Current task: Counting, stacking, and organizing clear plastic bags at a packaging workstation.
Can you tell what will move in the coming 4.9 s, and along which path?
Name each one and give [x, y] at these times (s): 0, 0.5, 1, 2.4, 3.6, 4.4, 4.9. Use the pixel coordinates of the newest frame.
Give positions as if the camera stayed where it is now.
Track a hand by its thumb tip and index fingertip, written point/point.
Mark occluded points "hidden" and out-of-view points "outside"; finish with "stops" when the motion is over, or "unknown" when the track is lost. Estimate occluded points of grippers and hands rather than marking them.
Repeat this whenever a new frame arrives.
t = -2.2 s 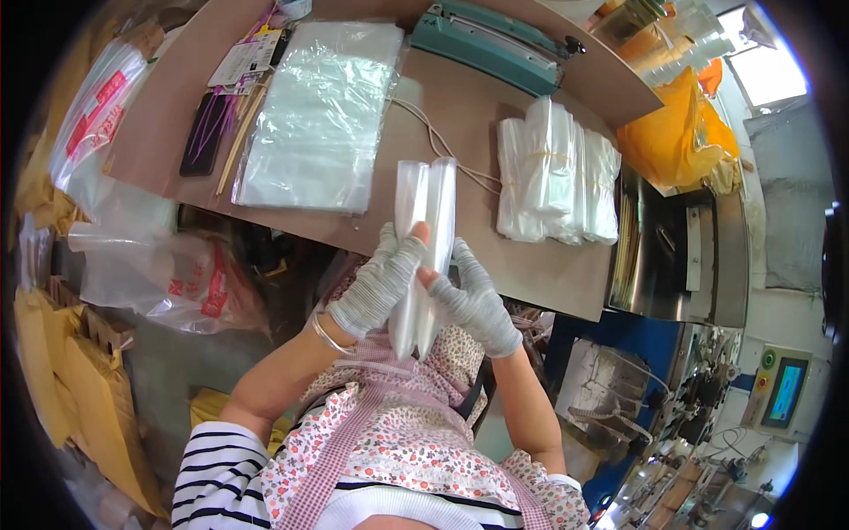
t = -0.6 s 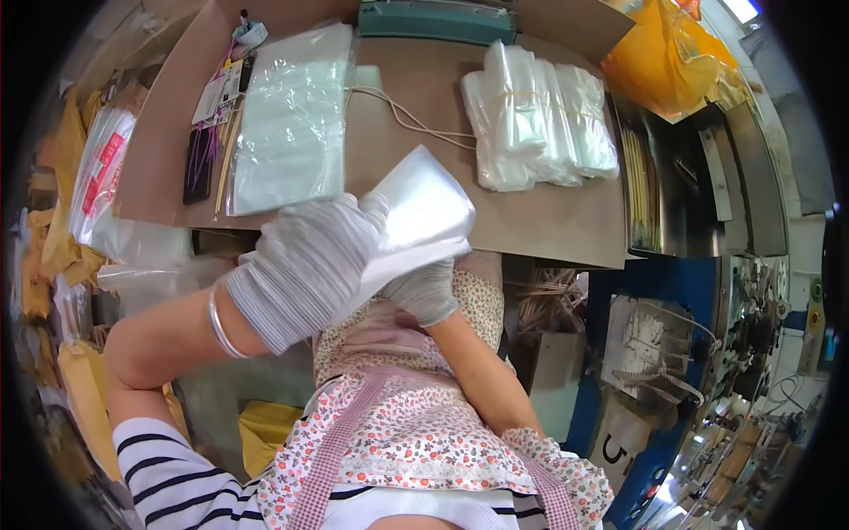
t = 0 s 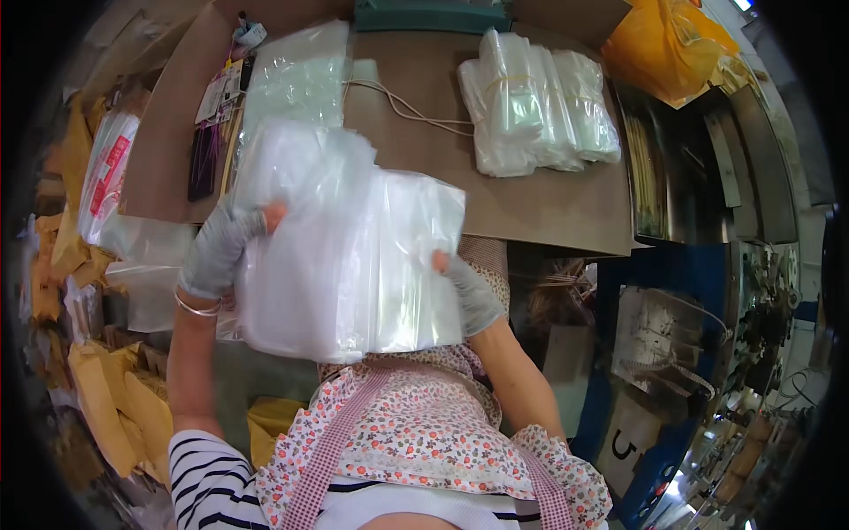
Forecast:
bundle of clear plastic bags: [352, 252] [418, 303] [468, 311] [308, 115] [292, 113] stops
left hand: [278, 210]/[285, 213] [392, 282]/[391, 251] [322, 234]/[404, 231] [299, 49]/[300, 40] [249, 72]/[239, 58] outside [485, 84]/[493, 100]
right hand: [453, 245]/[412, 233] [452, 306]/[441, 287] [586, 319]/[543, 300] [278, 205]/[279, 208] [441, 8]/outside outside [501, 103]/[525, 93]

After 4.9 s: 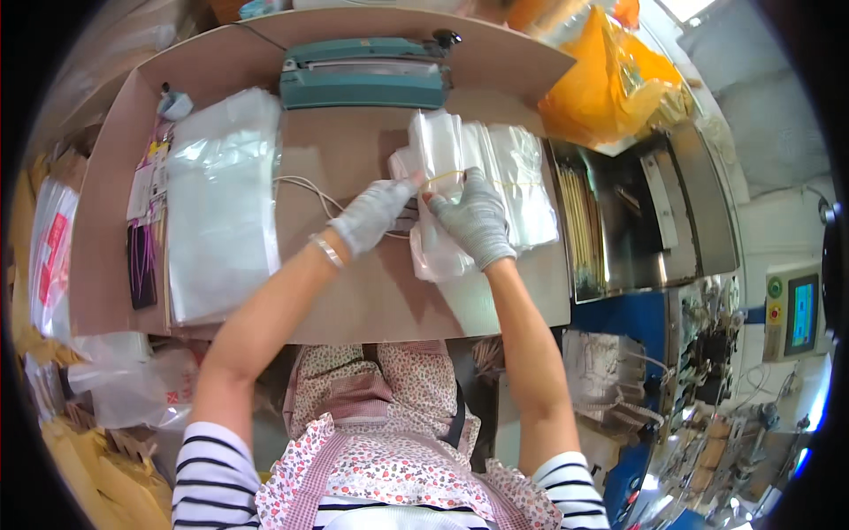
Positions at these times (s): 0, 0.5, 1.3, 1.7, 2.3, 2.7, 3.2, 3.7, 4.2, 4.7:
bundle of clear plastic bags: [442, 185] [374, 261] [339, 220] [371, 265] [353, 317] [354, 321] [348, 329] [340, 337] [323, 341] [269, 351]
left hand: [423, 182]/[431, 195] [393, 235]/[419, 235] [322, 199]/[346, 201] [355, 244]/[378, 242] [344, 310]/[354, 296] [316, 313]/[337, 311] [304, 315]/[332, 305] [324, 343]/[349, 311] [290, 346]/[283, 310] [223, 362]/[225, 331]
right hand: [439, 199]/[463, 181] [418, 317]/[403, 305] [623, 62]/[615, 53] [375, 296]/[400, 234] [374, 336]/[379, 291] [404, 316]/[389, 309] [402, 317]/[389, 318] [381, 324]/[363, 328] [387, 319]/[359, 301] [392, 334]/[341, 326]

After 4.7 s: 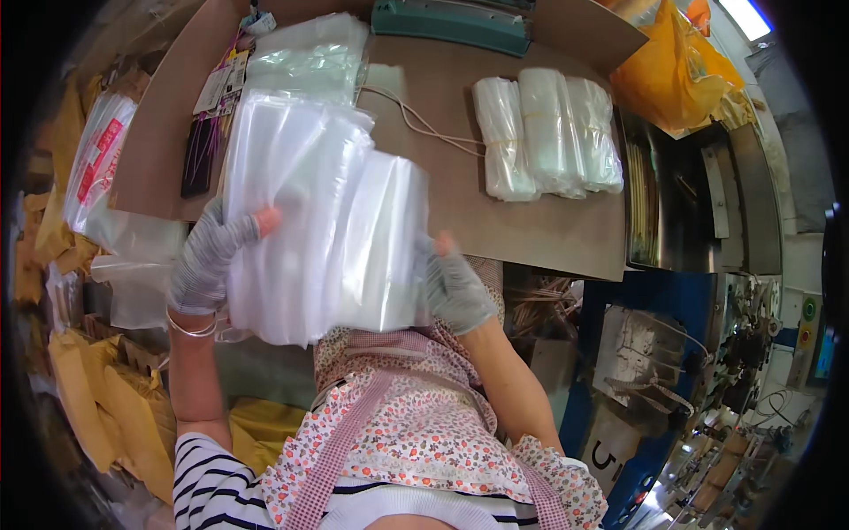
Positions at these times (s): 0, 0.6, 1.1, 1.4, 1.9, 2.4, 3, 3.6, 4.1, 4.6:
bundle of clear plastic bags: [322, 223] [370, 279] [445, 286] [460, 282] [381, 193] [298, 100] [296, 129] [289, 106] stops
bundle of clear plastic bags: [503, 139] [503, 139] [503, 139] [503, 139] [503, 139] [503, 139] [503, 139] [489, 114] [413, 122] [430, 114]
left hand: [271, 214]/[280, 195] [309, 274]/[336, 263] [320, 256]/[390, 237] [295, 251]/[369, 231] [264, 152]/[271, 134] [294, 23]/[303, 10] [295, 30]/[292, 13] [492, 123]/[494, 138] [377, 103]/[392, 104] [405, 104]/[415, 109]
right hand: [455, 232]/[399, 227] [408, 282]/[380, 253] [488, 284]/[485, 249] [595, 270]/[566, 237] [480, 247]/[505, 199] [275, 151]/[289, 155] [337, 191]/[352, 159] [475, 163]/[513, 130] [512, 266]/[507, 247] [698, 37]/[697, 40]

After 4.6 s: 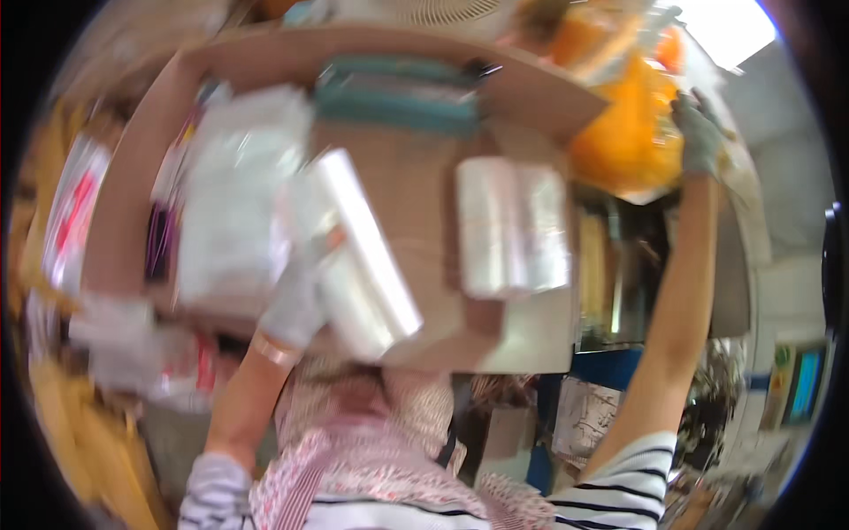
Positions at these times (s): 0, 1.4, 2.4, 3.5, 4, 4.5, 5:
bundle of clear plastic bags: [356, 254] [357, 388] [363, 399] [298, 390] [366, 428] [416, 457] [400, 438]
left hand: [337, 233]/[352, 229] [310, 351]/[346, 339] [324, 399]/[347, 378] [253, 376]/[258, 347] [282, 374]/[312, 364] [299, 362]/[370, 350] [304, 356]/[318, 331]
right hand: [668, 105]/[666, 108] [435, 366]/[427, 346] [434, 380]/[418, 368] [433, 367]/[381, 340] [405, 444]/[385, 412] [500, 503]/[503, 467] [519, 499]/[525, 471]

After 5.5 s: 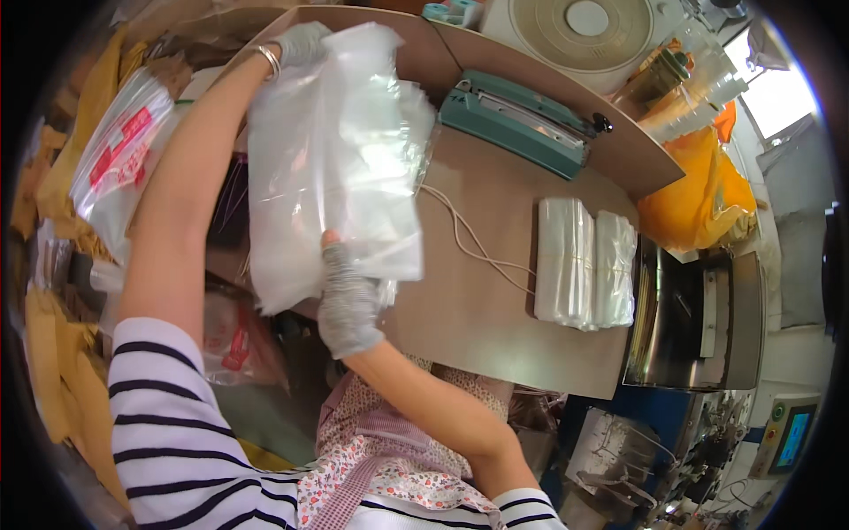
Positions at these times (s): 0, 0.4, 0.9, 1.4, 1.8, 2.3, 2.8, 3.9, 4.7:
bundle of clear plastic bags: [338, 172] [350, 188] stops
bundle of clear plastic bags: [564, 261] [564, 261] [566, 251] [518, 266] [487, 247] [480, 255] [504, 284] [471, 346] [442, 347]
left hand: [333, 58]/[341, 56] [355, 84]/[358, 75] [414, 125]/[418, 110] [536, 258]/[535, 265] [481, 217]/[478, 212] [468, 213]/[475, 222] [510, 256]/[518, 267] [442, 332]/[454, 334] [425, 339]/[430, 324]
right hand: [338, 236]/[340, 234] [333, 253]/[328, 262] [542, 274]/[582, 254] [524, 286]/[528, 279] [525, 424]/[526, 418] [746, 187]/[744, 186] [481, 345]/[529, 287] [501, 366]/[491, 334] [527, 353]/[487, 329]

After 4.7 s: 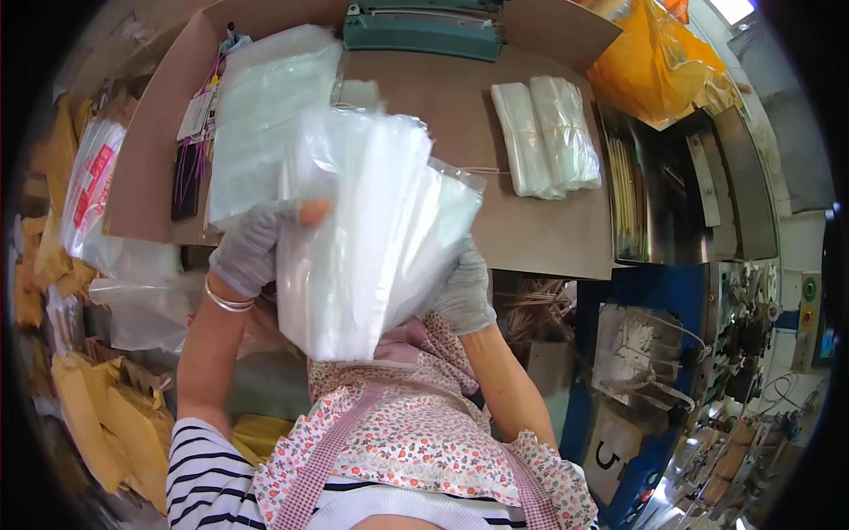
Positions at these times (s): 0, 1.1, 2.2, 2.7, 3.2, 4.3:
bundle of clear plastic bags: [369, 232] [345, 257] [471, 295] [508, 307] [449, 281] [473, 302]
left hand: [321, 210]/[341, 206] [284, 221]/[304, 215] [343, 239]/[422, 244] [394, 268]/[427, 263] [394, 274]/[411, 264] [336, 243]/[362, 236]
right hand: [475, 226]/[433, 217] [403, 250]/[379, 233] [553, 277]/[524, 259] [626, 290]/[593, 266] [569, 236]/[527, 231] [632, 248]/[600, 241]

